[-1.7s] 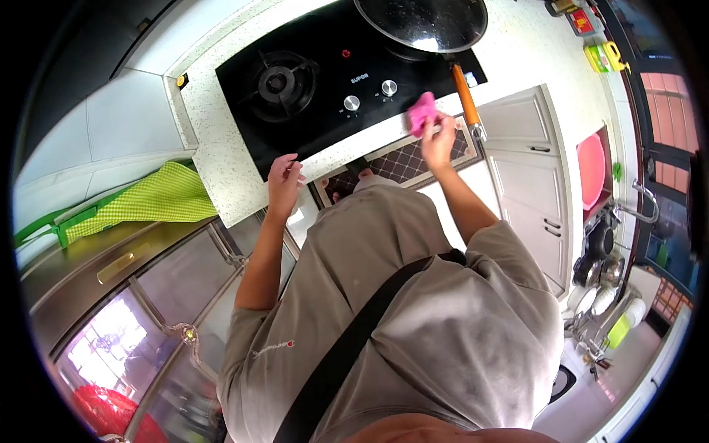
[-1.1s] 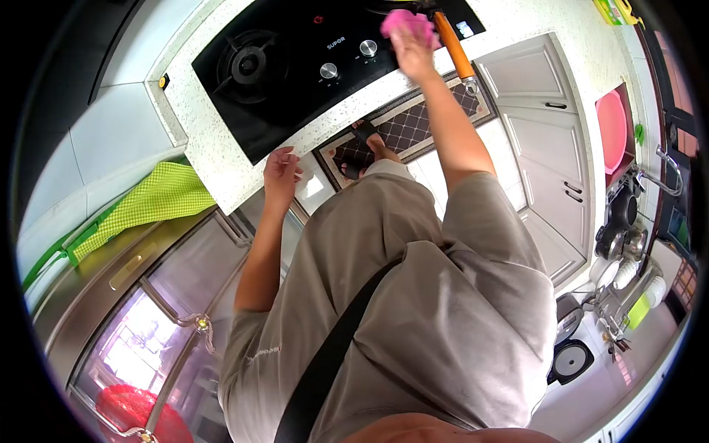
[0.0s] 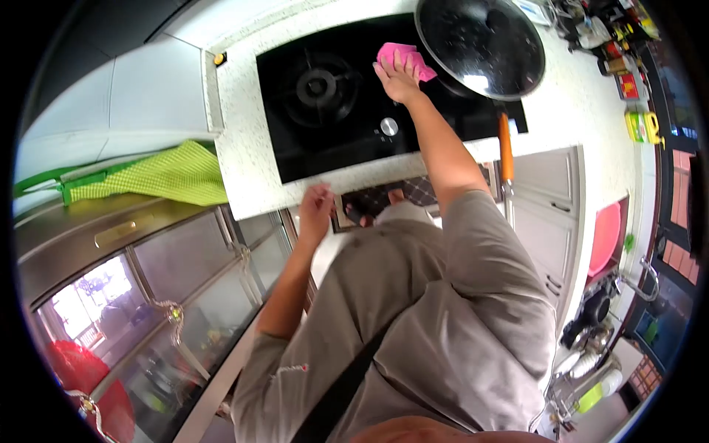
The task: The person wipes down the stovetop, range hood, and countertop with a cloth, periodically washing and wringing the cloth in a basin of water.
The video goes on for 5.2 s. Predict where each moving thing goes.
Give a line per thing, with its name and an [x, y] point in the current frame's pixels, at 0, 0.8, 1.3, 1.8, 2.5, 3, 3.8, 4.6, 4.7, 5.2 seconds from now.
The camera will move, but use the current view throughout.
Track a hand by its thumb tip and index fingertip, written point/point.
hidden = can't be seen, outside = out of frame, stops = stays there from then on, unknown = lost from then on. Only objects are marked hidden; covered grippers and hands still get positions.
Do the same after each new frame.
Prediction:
pink cleaning cloth: [404, 61] [402, 25] [397, 23] [393, 22] [394, 51] [418, 91] [467, 133] [510, 121] [515, 118] [518, 87]
left hand: [330, 194]/[328, 187] [336, 158]/[335, 150] [319, 174]/[319, 167] [319, 179]/[320, 172] [313, 188]/[313, 182] [311, 196]/[311, 186] [376, 213]/[377, 201] [510, 141]/[492, 133] [508, 140]/[496, 141] [503, 151]/[499, 151]
right hand: [375, 69]/[383, 55] [371, 24]/[392, 14] unknown

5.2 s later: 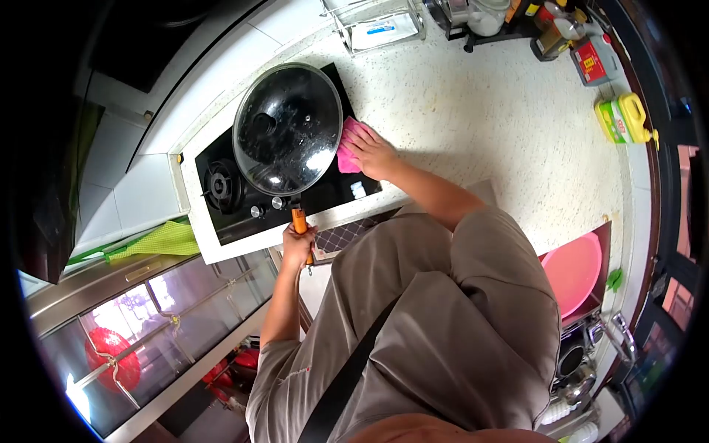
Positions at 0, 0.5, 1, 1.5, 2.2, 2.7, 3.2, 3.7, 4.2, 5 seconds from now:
pink cleaning cloth: [352, 145] [347, 113] [312, 85] [325, 85] [290, 88] [340, 102] [355, 117] [349, 170] [346, 184] [244, 119]
black wok with glass lid and orange handle: [288, 130] [272, 152] [254, 177] [245, 178] [248, 166] [259, 164] [271, 149] [281, 137] stops
left hand: [316, 226]/[309, 228] [330, 241]/[323, 242] [329, 255]/[322, 259] [323, 261]/[316, 265] [325, 252]/[319, 257] [325, 250]/[320, 255] unknown
right hand: [353, 160]/[346, 140] [354, 124]/[343, 110] [313, 95]/[301, 81] [330, 94]/[317, 86] [296, 92]/[283, 93] [351, 107]/[333, 105] [366, 125]/[349, 120] [353, 185]/[337, 169] [356, 195]/[337, 183] [261, 123]/[236, 110]

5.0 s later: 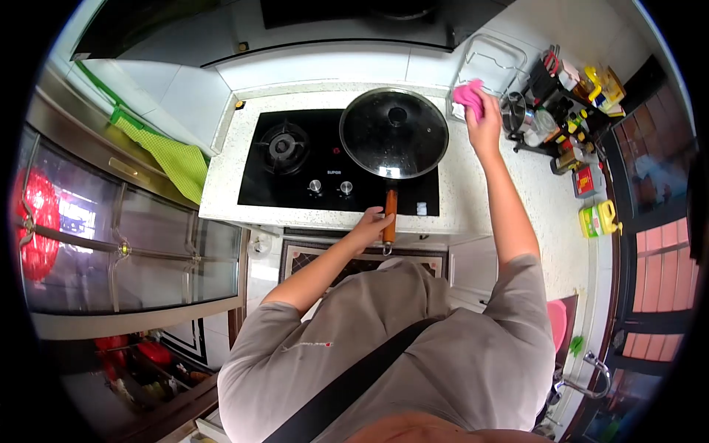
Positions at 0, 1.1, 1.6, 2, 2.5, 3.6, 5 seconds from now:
pink cleaning cloth: [469, 97] [447, 7] [374, 3] [317, 0] [468, 30] [457, 38] outside
left hand: [393, 214]/[384, 212] [246, 219]/[252, 218] [225, 204]/[232, 204] [238, 180]/[244, 180] [254, 159]/[258, 158] [272, 151]/[276, 149] [214, 156]/[221, 153]
right hand: [473, 107]/[474, 90] [443, 6]/[446, 6] outside [288, 3]/outside [468, 17]/[478, 34] [471, 29]/[466, 40] [160, 8]/outside

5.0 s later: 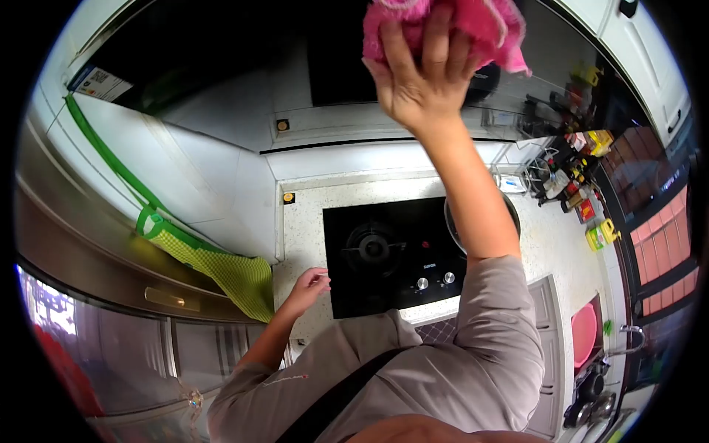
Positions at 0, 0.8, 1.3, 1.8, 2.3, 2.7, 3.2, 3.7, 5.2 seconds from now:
pink cleaning cloth: [445, 31] [420, 95] [409, 103] [445, 106] [556, 113] [624, 116] [613, 127] [502, 130] [352, 108]
left hand: [326, 279]/[328, 272] [358, 270]/[359, 263] [374, 265]/[374, 258] [374, 268]/[373, 259] [374, 264]/[372, 256] [380, 260]/[375, 255] [418, 246]/[413, 238] [393, 213]/[386, 206] [320, 189]/[315, 180]
right hand: [366, 59]/[380, 19] [396, 105]/[390, 93] [393, 121]/[390, 105] [424, 123]/[427, 104] [529, 104]/[570, 110] [599, 97]/[630, 113] [600, 117]/[615, 124] [510, 124]/[502, 129] [350, 126]/[321, 116]

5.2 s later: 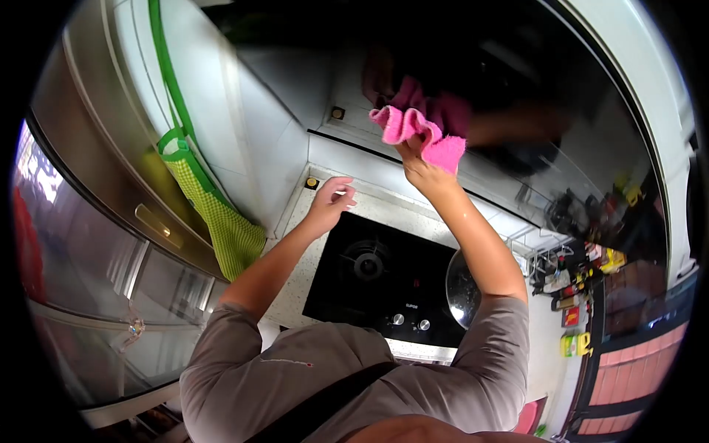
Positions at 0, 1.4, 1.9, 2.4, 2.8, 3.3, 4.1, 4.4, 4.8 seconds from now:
pink cleaning cloth: [421, 135] [544, 207] [507, 180] [470, 173] [540, 223] [577, 227] [617, 250] [568, 236] [575, 239]
left hand: [352, 194]/[351, 182] [350, 239]/[351, 232] [377, 248]/[377, 242] [374, 258]/[375, 252] [386, 259]/[386, 253] [397, 258]/[395, 254] [432, 269]/[431, 264] [447, 277]/[446, 272] [426, 273]/[424, 267]
right hand: [410, 150]/[389, 127] [518, 187]/[552, 207] [465, 152]/[510, 167] [458, 188]/[455, 168] [551, 226]/[538, 223] [563, 209]/[583, 226] [617, 239]/[625, 251] [575, 233]/[570, 238] [580, 235]/[574, 240]

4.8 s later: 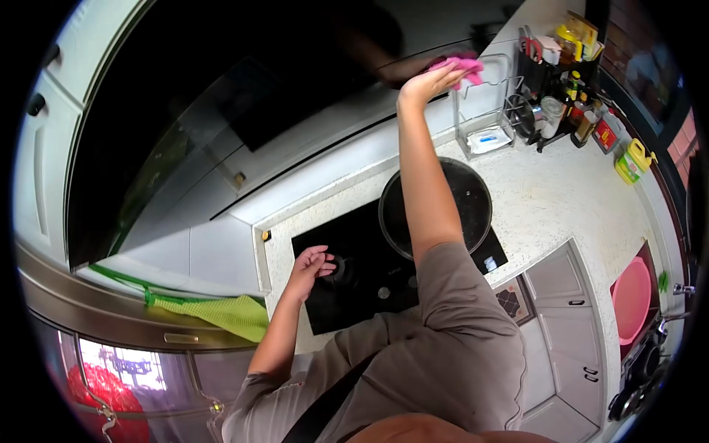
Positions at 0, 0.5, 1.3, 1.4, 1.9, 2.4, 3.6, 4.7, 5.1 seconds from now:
pink cleaning cloth: [459, 71] [331, 139] [291, 158] [296, 154] [354, 123] [268, 181] [427, 118] [564, 310] [528, 250]
left hand: [322, 255]/[326, 249] [294, 276]/[299, 270] [262, 296]/[269, 290] [263, 297]/[269, 291] [253, 312]/[259, 306] [255, 329]/[260, 323] [306, 337]/[314, 328] [553, 336]/[552, 330] [549, 295]/[546, 290]
right hand: [451, 62]/[468, 71] [326, 135]/[343, 137] [283, 153]/[306, 155] [295, 150]/[307, 150] [346, 119]/[369, 121] [270, 177]/[273, 175] [445, 102]/[432, 99] [564, 306]/[563, 302] [535, 250]/[533, 241]

